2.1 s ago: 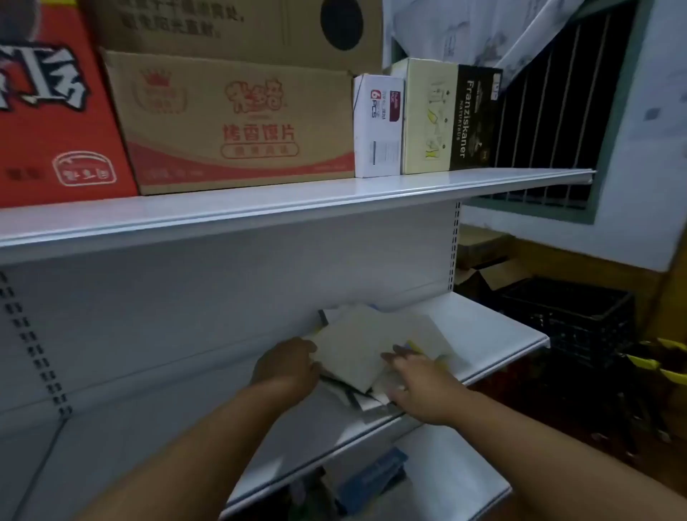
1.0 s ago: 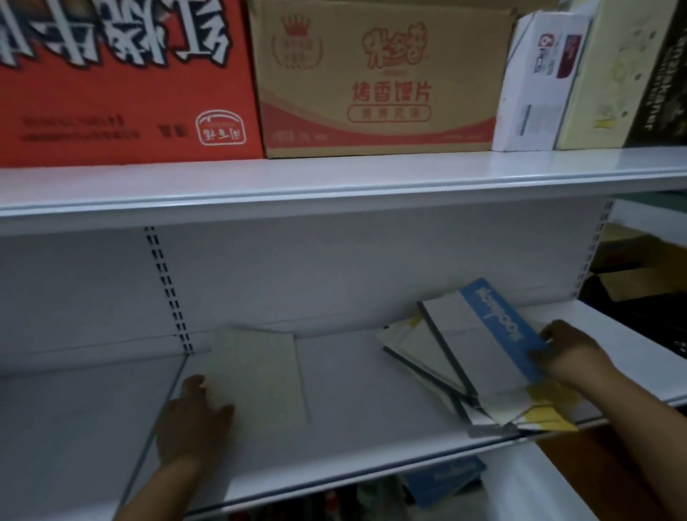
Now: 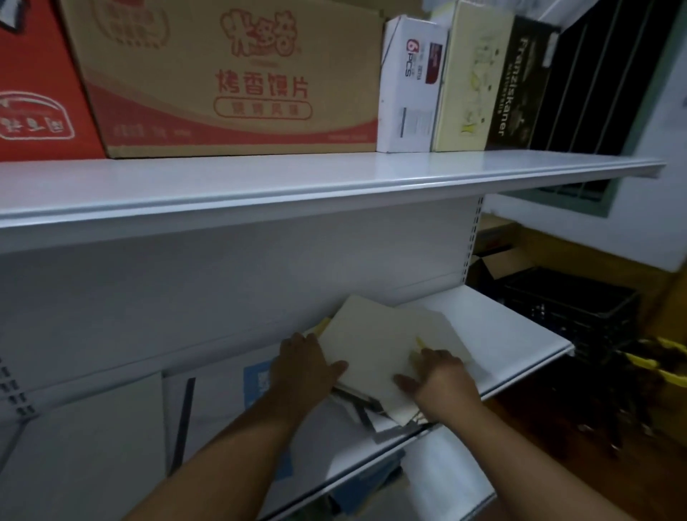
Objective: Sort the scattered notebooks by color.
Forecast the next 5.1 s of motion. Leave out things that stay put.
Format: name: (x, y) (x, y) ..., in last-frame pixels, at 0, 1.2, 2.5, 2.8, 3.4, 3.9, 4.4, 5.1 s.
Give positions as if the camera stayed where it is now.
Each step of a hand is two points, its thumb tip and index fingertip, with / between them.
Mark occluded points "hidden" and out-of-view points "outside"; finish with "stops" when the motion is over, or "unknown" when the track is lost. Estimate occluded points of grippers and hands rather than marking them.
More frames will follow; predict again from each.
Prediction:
beige notebook: (374, 349) (80, 468) (94, 446) hidden hidden hidden hidden hidden
white notebook with yellow band: (422, 349) (235, 405) (225, 434) (225, 434) (225, 434) hidden hidden hidden
beige notebook: hidden (384, 365) (288, 345) (87, 461) (86, 468) (86, 454) stops
white notebook with yellow band: hidden (309, 351) (376, 373) (353, 370) (262, 396) (250, 390) (250, 390) hidden
beige notebook: hidden hidden (406, 329) (406, 329) (406, 329) (406, 329) (403, 333) (374, 341)
white notebook with yellow band: hidden hidden hidden hidden (384, 392) (384, 392) (393, 385) (251, 399)
left hand: (349, 358)/(315, 340) outside/(22, 513) (243, 364)/(247, 345) outside/(9, 495) (70, 506)/(43, 460) (275, 399)/(277, 384) (375, 381)/(339, 347) (218, 396)/(216, 382)
right hand: (395, 376)/(416, 356) (256, 408)/(271, 391) (393, 374)/(421, 340) (383, 365)/(401, 349) (271, 431)/(273, 422) (424, 358)/(421, 362) (432, 347)/(455, 351) (421, 300)/(415, 290)

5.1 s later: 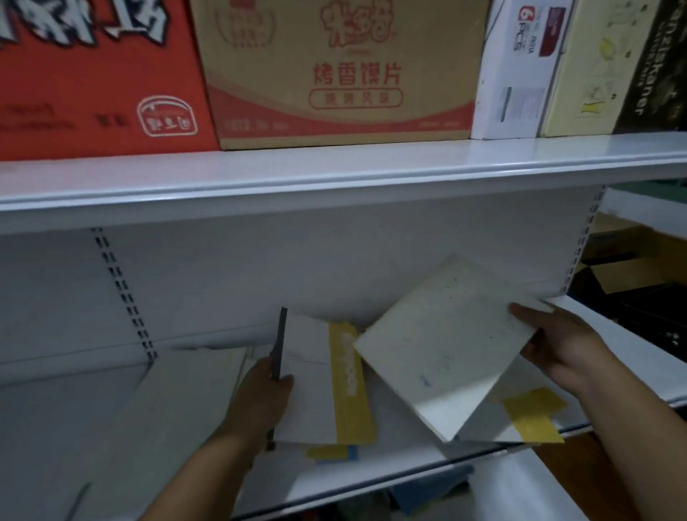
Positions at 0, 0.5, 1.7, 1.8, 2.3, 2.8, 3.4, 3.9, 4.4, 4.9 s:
beige notebook: (449, 344) (208, 393) (192, 388) (192, 388) hidden hidden hidden hidden hidden hidden
white notebook with yellow band: (320, 381) (328, 411) (328, 411) (328, 411) hidden hidden hidden hidden hidden hidden
beige notebook: hidden (431, 374) (434, 352) (380, 319) (160, 405) (185, 376) (185, 376) hidden hidden hidden
white notebook with yellow band: hidden (497, 420) (507, 369) (451, 336) (255, 386) (323, 368) (323, 368) (323, 368) hidden hidden
beige notebook: hidden hidden hidden hidden (416, 361) (428, 356) (288, 346) (184, 395) (179, 399) (218, 378)
white notebook with yellow band: hidden hidden hidden hidden (469, 381) (477, 376) (432, 367) (398, 361) (296, 395) (299, 376)
beige notebook: hidden hidden hidden hidden hidden hidden hidden (451, 335) (451, 335) (438, 369)
white notebook with yellow band: hidden hidden hidden hidden hidden hidden hidden hidden (492, 398) (513, 393)
left hand: (291, 372)/(290, 360) (162, 413)/(161, 396) (395, 342)/(386, 331) (347, 323)/(339, 314) (131, 422)/(112, 413) (397, 351)/(371, 322) (255, 360)/(249, 348) (154, 418)/(135, 406) (161, 425)/(143, 406) (390, 372)/(376, 339)
right hand: (509, 306)/(501, 294) (291, 338)/(290, 329) (527, 402)/(526, 384) (494, 381)/(497, 368) (334, 392)/(346, 395) (462, 390)/(510, 382) (465, 382)/(496, 365) (453, 376)/(458, 378) (336, 400)/(355, 406) (493, 402)/(544, 377)

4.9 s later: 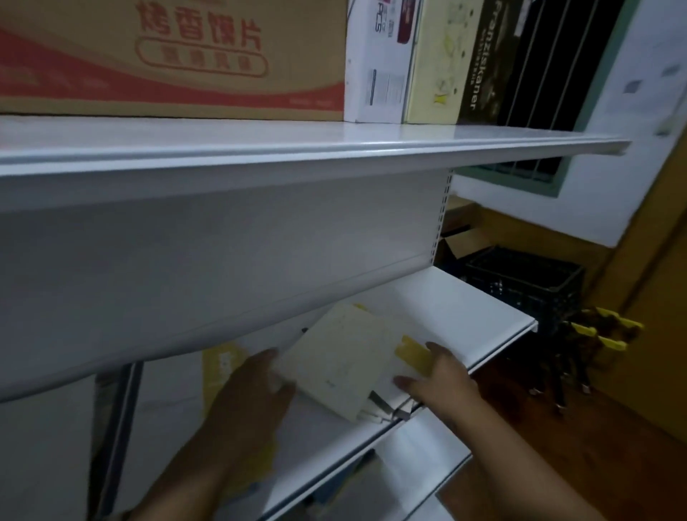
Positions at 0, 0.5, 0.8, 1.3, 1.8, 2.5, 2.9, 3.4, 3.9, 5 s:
beige notebook: (338, 360) (314, 356) (45, 422) (8, 476) (8, 476) hidden hidden hidden hidden hidden
white notebook with yellow band: (406, 365) (400, 349) (202, 405) (190, 423) (190, 423) hidden hidden hidden hidden hidden
beige notebook: hidden hidden (346, 354) (346, 354) (362, 360) outside (26, 449) (26, 449) hidden hidden
white notebook with yellow band: hidden hidden (411, 365) (411, 365) (415, 363) (167, 419) (180, 407) (180, 407) (180, 407) hidden
beige notebook: hidden hidden hidden hidden hidden (345, 359) (345, 359) (365, 379) (53, 419) (39, 474)
white notebook with yellow band: hidden hidden hidden hidden hidden (400, 362) (400, 362) (415, 401) (366, 385) (194, 406)
left hand: (290, 375)/(271, 342) (264, 360)/(261, 358) outside (192, 393)/(186, 372) (322, 375)/(312, 363) outside (296, 359)/(273, 335) (319, 375)/(316, 370) outside outside
right hand: (390, 377)/(426, 342) (434, 352)/(431, 344) (262, 414)/(267, 408) (333, 373)/(337, 363) (406, 379)/(422, 358) (238, 416)/(249, 416) (376, 365)/(402, 335) (416, 391)/(423, 386) (394, 418)/(411, 403) (234, 416)/(239, 406)

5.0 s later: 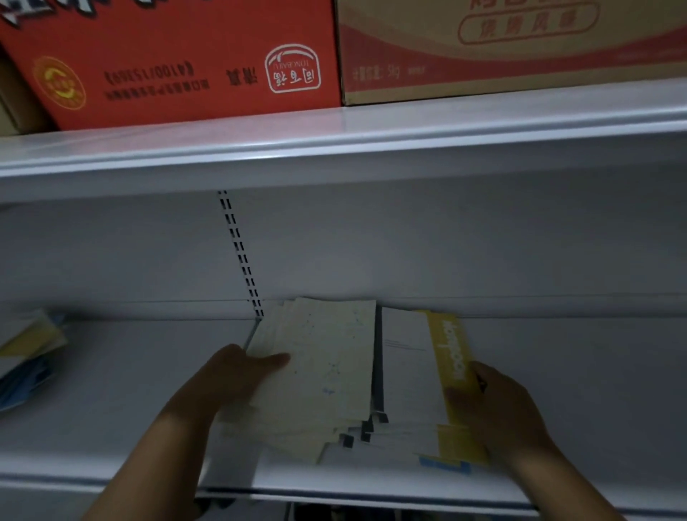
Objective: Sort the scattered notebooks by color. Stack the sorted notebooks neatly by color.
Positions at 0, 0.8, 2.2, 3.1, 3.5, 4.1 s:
beige notebook: hidden outside outside (20, 361) (20, 361) hidden
white notebook with yellow band: hidden outside (40, 374) (117, 362) (117, 362) hidden
beige notebook: hidden hidden outside outside outside (71, 376)
white notebook with yellow band: hidden hidden outside outside outside (157, 367)
left hand: (292, 351)/(258, 372) (186, 366)/(175, 338) outside/(5, 369) (26, 376)/(50, 344) outside (65, 387)/(86, 355)
right hand: (450, 392)/(454, 385) (298, 388)/(307, 352) (114, 371)/(106, 366) (123, 377)/(118, 418) outside/(16, 372) (192, 388)/(205, 393)

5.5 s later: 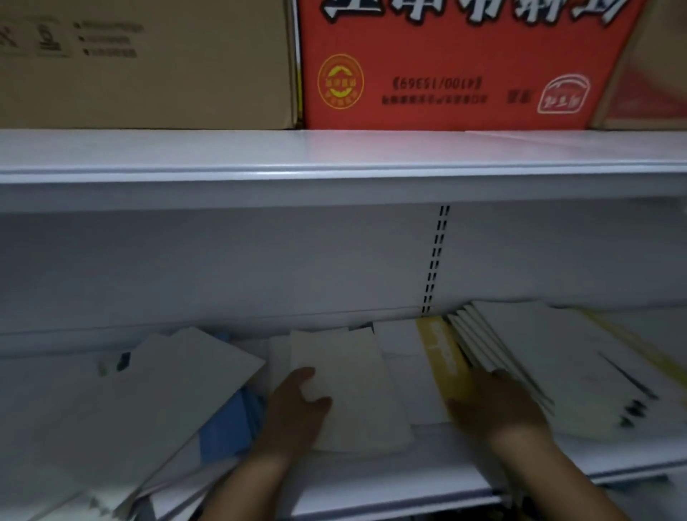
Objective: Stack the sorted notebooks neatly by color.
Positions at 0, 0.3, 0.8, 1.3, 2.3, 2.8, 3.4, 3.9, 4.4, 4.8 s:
beige notebook: (349, 389) (330, 390) (330, 390) (330, 390) hidden hidden hidden hidden hidden hidden
white notebook with yellow band: (424, 371) (426, 386) (426, 386) (426, 386) hidden hidden hidden hidden hidden hidden
beige notebook: (150, 414) (150, 414) (153, 434) (299, 349) (326, 378) (326, 378) hidden hidden hidden hidden
white notebook with blue band: (220, 435) (220, 435) (223, 420) (384, 336) (421, 375) (421, 375) hidden hidden hidden hidden
beige notebook: hidden hidden hidden (146, 393) (146, 393) (150, 430) (349, 364) (322, 362) (322, 362) hidden
white notebook with blue band: hidden hidden hidden hidden (258, 433) (230, 416) (434, 362) (426, 375) (426, 375) hidden
beige notebook: hidden hidden hidden hidden hidden hidden (147, 409) (159, 408) (151, 393) (344, 376)
white notebook with blue band: hidden hidden hidden hidden hidden hidden (223, 422) (223, 422) (252, 386) (458, 361)
left hand: (328, 390)/(314, 359) (249, 371)/(246, 344) (93, 438)/(80, 424) (263, 354)/(260, 337) (300, 369)/(292, 334) (90, 459)/(67, 437) (310, 377)/(296, 352) (119, 425)/(86, 408) (123, 429)/(100, 389) (306, 389)/(294, 360)
right hand: (452, 397)/(468, 380) (347, 384)/(348, 373) (213, 459)/(233, 428) (414, 355)/(414, 348) (401, 350)/(406, 343) (209, 442)/(233, 402) (458, 363)/(467, 356) (287, 389)/(292, 371) (273, 384)/(271, 378) (485, 364)/(486, 355)

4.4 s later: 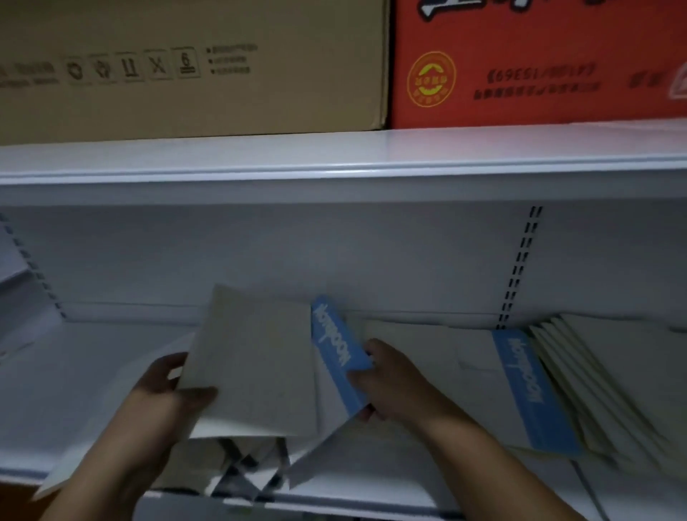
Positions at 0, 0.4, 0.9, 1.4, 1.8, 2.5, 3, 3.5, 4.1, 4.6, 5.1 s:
beige notebook: (255, 363) (423, 374) (413, 373) (360, 389) (360, 389) (360, 389) hidden hidden hidden hidden hidden
white notebook with blue band: (335, 371) (551, 377) (503, 381) (448, 381) (448, 381) (448, 381) hidden hidden hidden hidden hidden
beige notebook: hidden (205, 377) (205, 377) (57, 407) (57, 412) (291, 312) (385, 367) (392, 365) (392, 365) (392, 365) hidden
white notebook with blue band: hidden (247, 387) (247, 387) (249, 386) (248, 375) (379, 321) (510, 387) (496, 391) (496, 391) hidden hidden
beige notebook: hidden hidden (182, 415) (182, 415) (182, 415) (182, 415) (182, 415) (208, 405) (182, 396) (332, 333) (398, 373)
white notebook with blue band: hidden hidden hidden hidden hidden hidden (281, 404) (274, 409) (264, 392) (431, 323) (484, 364)
left hand: (228, 391)/(211, 355) (378, 383)/(367, 354) (378, 381)/(360, 346) (173, 401)/(153, 369) (108, 429)/(131, 384) (316, 343)/(326, 310) (433, 406)/(435, 369) (181, 415)/(137, 405) (136, 419)/(126, 400) (291, 354)/(289, 337) (261, 352)/(240, 341)
right hand: (350, 373)/(348, 367) (584, 387)/(584, 377) (525, 393)/(549, 387) (275, 392)/(302, 363) (265, 407)/(304, 356) (420, 336)/(419, 325) (550, 388)/(563, 388) (263, 412)/(287, 364) (271, 373)/(284, 360) (469, 334)/(465, 323) (456, 362)/(472, 338)

